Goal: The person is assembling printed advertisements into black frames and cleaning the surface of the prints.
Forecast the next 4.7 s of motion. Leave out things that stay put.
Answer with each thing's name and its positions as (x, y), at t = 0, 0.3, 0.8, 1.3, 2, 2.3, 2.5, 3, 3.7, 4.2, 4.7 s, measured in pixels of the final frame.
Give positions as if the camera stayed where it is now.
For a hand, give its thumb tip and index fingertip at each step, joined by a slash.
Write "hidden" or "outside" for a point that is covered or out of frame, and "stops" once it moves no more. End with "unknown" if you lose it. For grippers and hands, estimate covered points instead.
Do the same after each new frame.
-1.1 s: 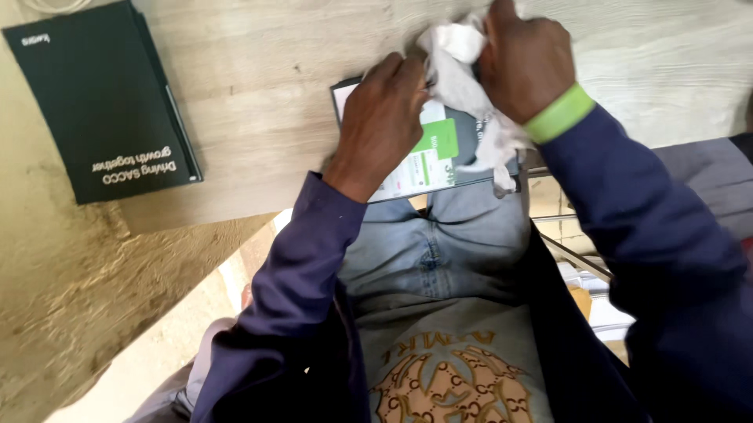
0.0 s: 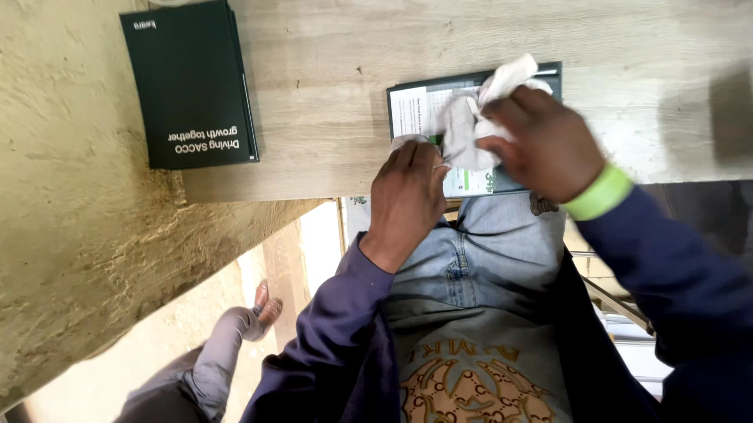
light grey cloth: (460, 129) (470, 118) (517, 93) (519, 73) (522, 91) (524, 95) (527, 98) (521, 104) (481, 103) stops
small white wiping rag: (513, 78) (513, 62) (541, 52) (516, 105) (484, 174) (543, 170) (538, 180) (546, 167) (535, 172) stops
left hand: (446, 165)/(435, 165) (443, 163)/(427, 169) (476, 138)/(482, 116) (486, 105)/(483, 102) (491, 106)/(487, 83) (498, 108)/(482, 100) (499, 106)/(489, 94) (491, 108)/(483, 99) (452, 111)/(435, 108) (452, 110)/(434, 110) (455, 108)/(441, 103)
right hand: (480, 139)/(483, 114) (497, 79)/(523, 75) (525, 59)/(557, 69) (545, 106)/(564, 105) (445, 190)/(455, 203) (525, 182)/(550, 188) (497, 187)/(503, 185) (530, 179)/(554, 185) (489, 182)/(511, 189) (404, 212)/(404, 222) (510, 177)/(533, 178)

